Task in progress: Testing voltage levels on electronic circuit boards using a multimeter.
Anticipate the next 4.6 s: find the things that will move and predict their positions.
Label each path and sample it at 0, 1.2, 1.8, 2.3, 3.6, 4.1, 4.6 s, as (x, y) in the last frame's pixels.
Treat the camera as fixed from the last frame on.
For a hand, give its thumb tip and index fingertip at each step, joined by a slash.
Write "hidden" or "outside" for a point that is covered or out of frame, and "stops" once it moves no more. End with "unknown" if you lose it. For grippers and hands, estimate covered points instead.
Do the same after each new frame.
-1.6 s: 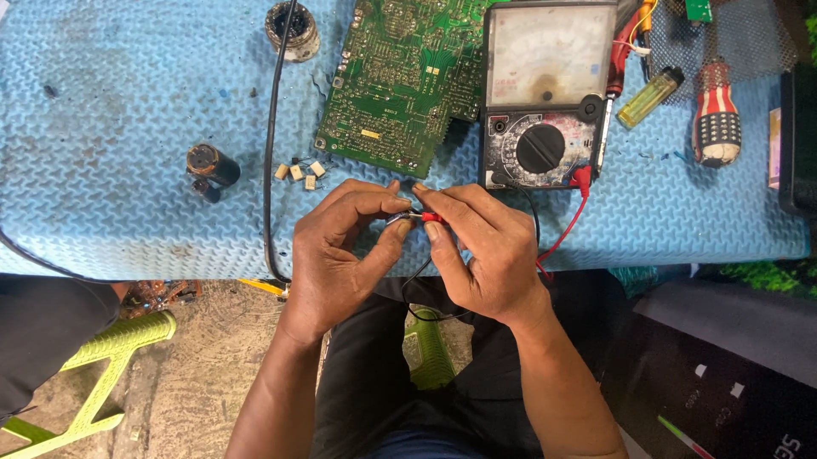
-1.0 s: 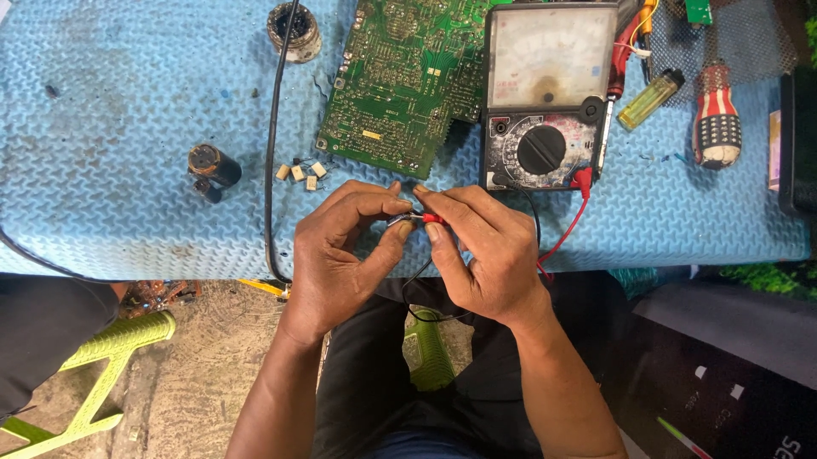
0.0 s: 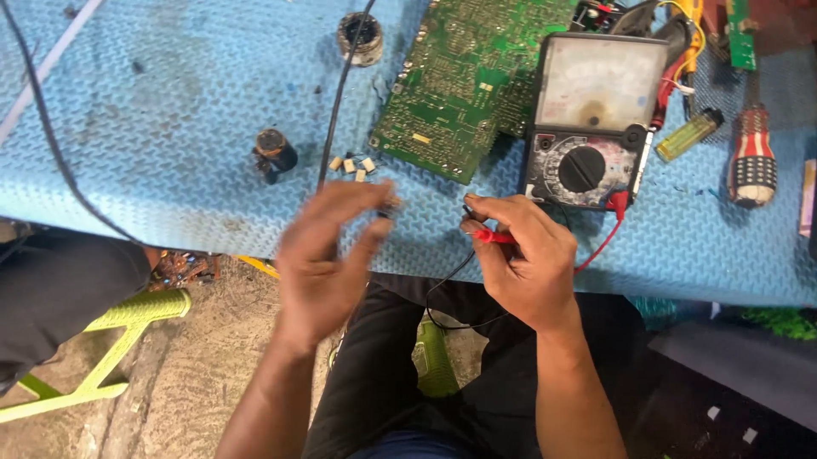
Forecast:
small black capacitor: (384, 212) (230, 160) stops
red test probe: (492, 236) (491, 238) (527, 233) (668, 164) (700, 155) hidden hidden
analog multimeter: (592, 122) (592, 122) (592, 122) (604, 121) (667, 117) (644, 107) (559, 140)
large green circuit board: (466, 70) (466, 70) (466, 70) (518, 25) outside outside outside
left hand: (390, 222)/(389, 197) (139, 130)/(213, 147) (478, 176)/(437, 87) (502, 155)/(449, 64) (494, 143)/(463, 68) (384, 50)/outside (140, 61)/(73, 16)
right hand: (471, 217)/(467, 203) (470, 220)/(467, 210) (502, 216)/(518, 196) (568, 160)/(704, 124) (616, 153)/(739, 114) (603, 157)/(715, 101) (530, 190)/(614, 108)

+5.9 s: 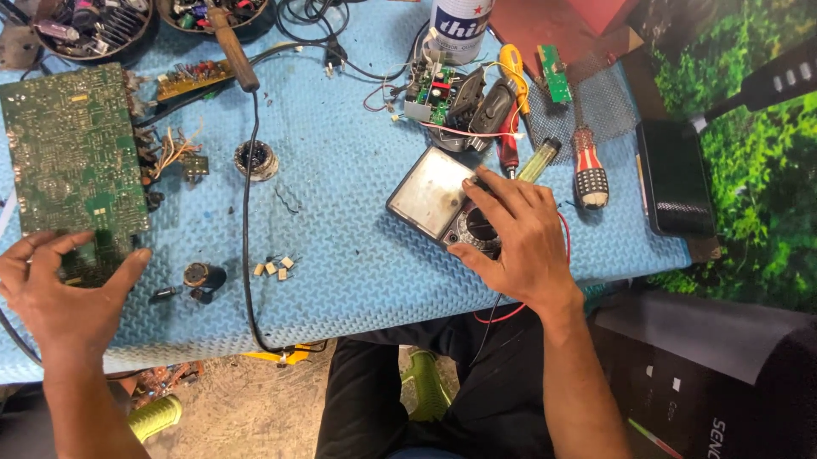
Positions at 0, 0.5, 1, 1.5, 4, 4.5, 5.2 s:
large green circuit board: (74, 168) (173, 224) stops
small green circuit board with heatsink: (433, 93) (433, 93) (436, 98) (407, 80) (366, 242) stops
left hand: (141, 255)/(85, 238) (248, 195)/(231, 152) (411, 127)/(415, 108) (399, 97)/(414, 101) unknown

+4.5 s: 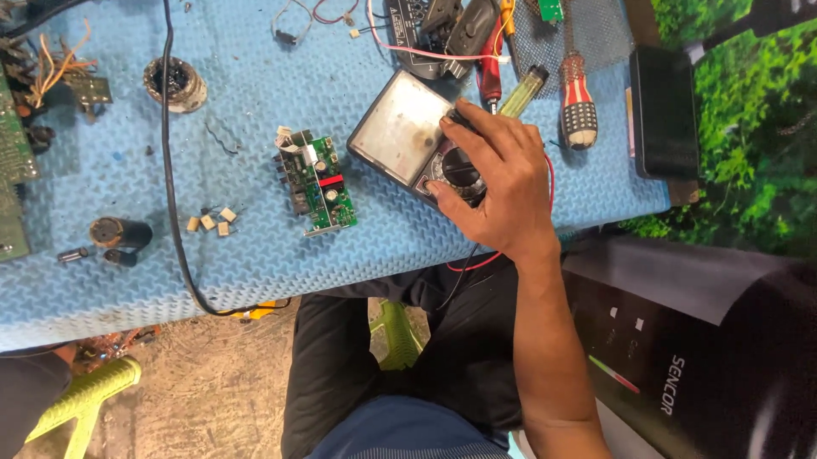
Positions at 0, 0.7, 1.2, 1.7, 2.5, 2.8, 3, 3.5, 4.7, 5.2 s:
red test probe: hidden hidden (476, 135) (485, 133) (488, 138) (490, 138) (489, 140) (488, 140) (515, 169) (406, 297)
small green circuit board with heatsink: (318, 182) (318, 182) (314, 185) (315, 195) (315, 211) (333, 217) (332, 221) (319, 224) (304, 215) (300, 208)
right hand: (426, 188)/(441, 130) (427, 191)/(446, 124) (481, 142)/(467, 117) (484, 133)/(472, 110) (485, 139)/(472, 121) (485, 140)/(472, 123) (485, 140)/(473, 123) (481, 137)/(470, 123) (504, 165)/(513, 154) (388, 296)/(387, 284)

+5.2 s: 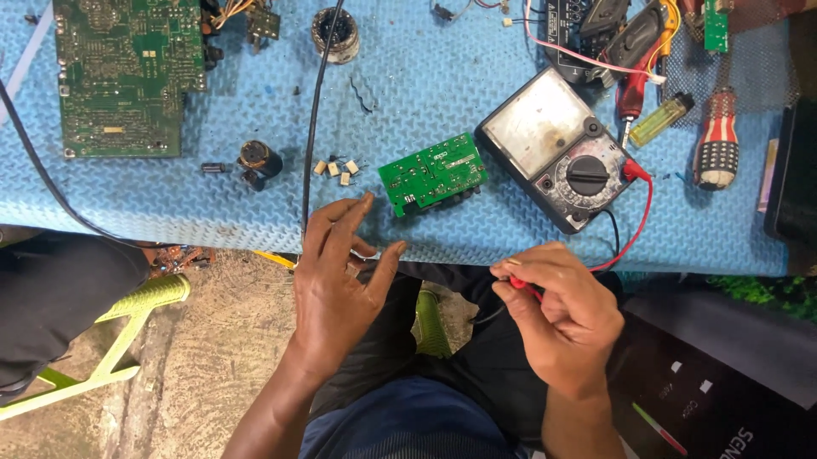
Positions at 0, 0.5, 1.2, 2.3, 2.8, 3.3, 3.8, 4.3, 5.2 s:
red test probe: (523, 286) (487, 229) (497, 208) (493, 216) stops
left hand: (397, 244)/(370, 200) (395, 225)/(383, 172) (398, 253)/(392, 221) (397, 230)/(396, 192) (411, 236)/(410, 198) (409, 240)/(406, 208) stops
right hand: (502, 280)/(509, 268) (473, 237)/(475, 213) (484, 215)/(487, 191) (481, 226)/(486, 199) (477, 230)/(480, 205) stops

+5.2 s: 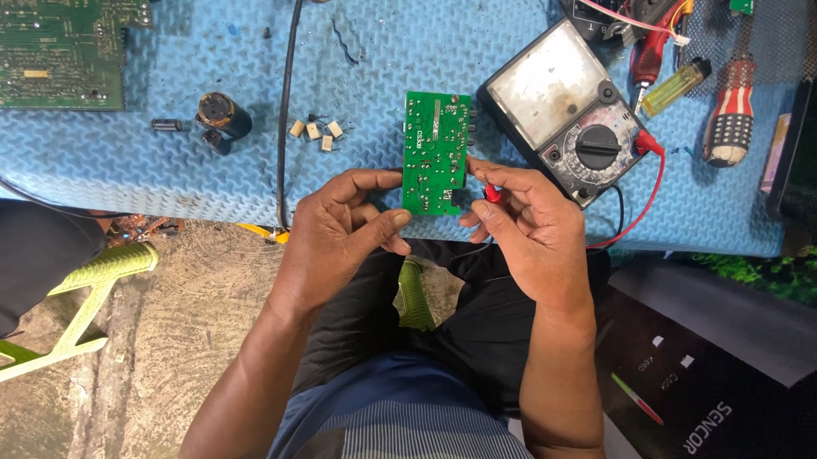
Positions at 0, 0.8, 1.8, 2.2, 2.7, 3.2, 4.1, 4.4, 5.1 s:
small green circuit board with heatsink: (435, 153) (441, 161) (484, 169) (475, 162) (451, 151) (449, 150) (445, 152) (448, 156) (458, 164)
left hand: (401, 214)/(400, 179) (429, 234)/(409, 193) (467, 238)/(450, 221) (461, 237)/(446, 206) (408, 212)/(420, 175) (396, 206)/(415, 171) (390, 205)/(415, 171) (418, 232)/(414, 190) (424, 239)/(421, 228)
right hand: (477, 205)/(481, 178) (478, 204)/(480, 177) (481, 203)/(472, 197) (476, 203)/(472, 172) (473, 206)/(473, 173) (478, 214)/(479, 180) (475, 216)/(477, 182) (473, 215)/(475, 182) (473, 215)/(477, 193)

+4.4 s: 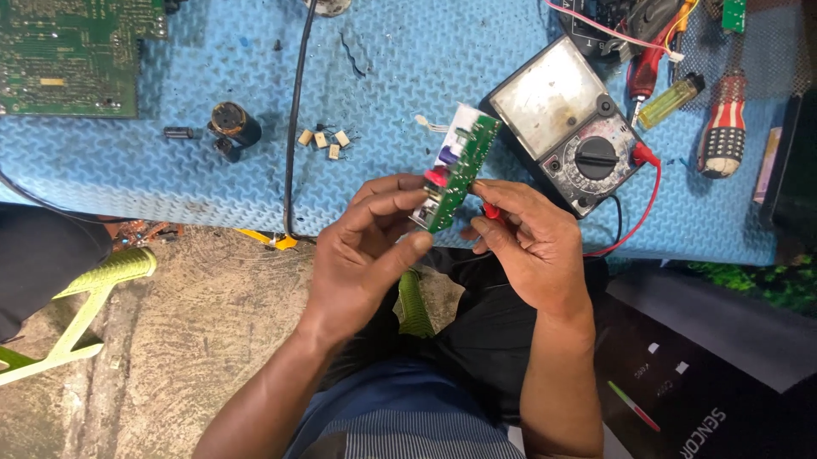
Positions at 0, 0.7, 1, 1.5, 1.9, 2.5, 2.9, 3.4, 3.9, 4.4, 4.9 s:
red test probe: (492, 210) (492, 211) (492, 210) (490, 212) (490, 212) (489, 210) (488, 210) (488, 210) (459, 251) (450, 262) (515, 224)
small green circuit board with heatsink: (454, 167) (466, 175) (447, 165) (413, 151) (415, 149) (409, 157) stops
left hand: (425, 240)/(421, 200) (430, 246)/(428, 236) (414, 239)/(413, 232) (402, 213)/(412, 204) (386, 216)/(427, 192) (426, 219)/(423, 197) (422, 222)/(417, 200) (418, 219)/(412, 201) (423, 270)/(436, 254) (425, 296)/(459, 285) (422, 274)/(424, 265)
right hand: (477, 224)/(479, 192) (476, 223)/(481, 202) (478, 223)/(478, 195) (475, 224)/(476, 193) (473, 224)/(476, 193) (473, 224)/(475, 192) (471, 222)/(474, 191) (470, 225)/(478, 196) (444, 263)/(451, 231) (435, 284)/(449, 230) (503, 243)/(534, 223)

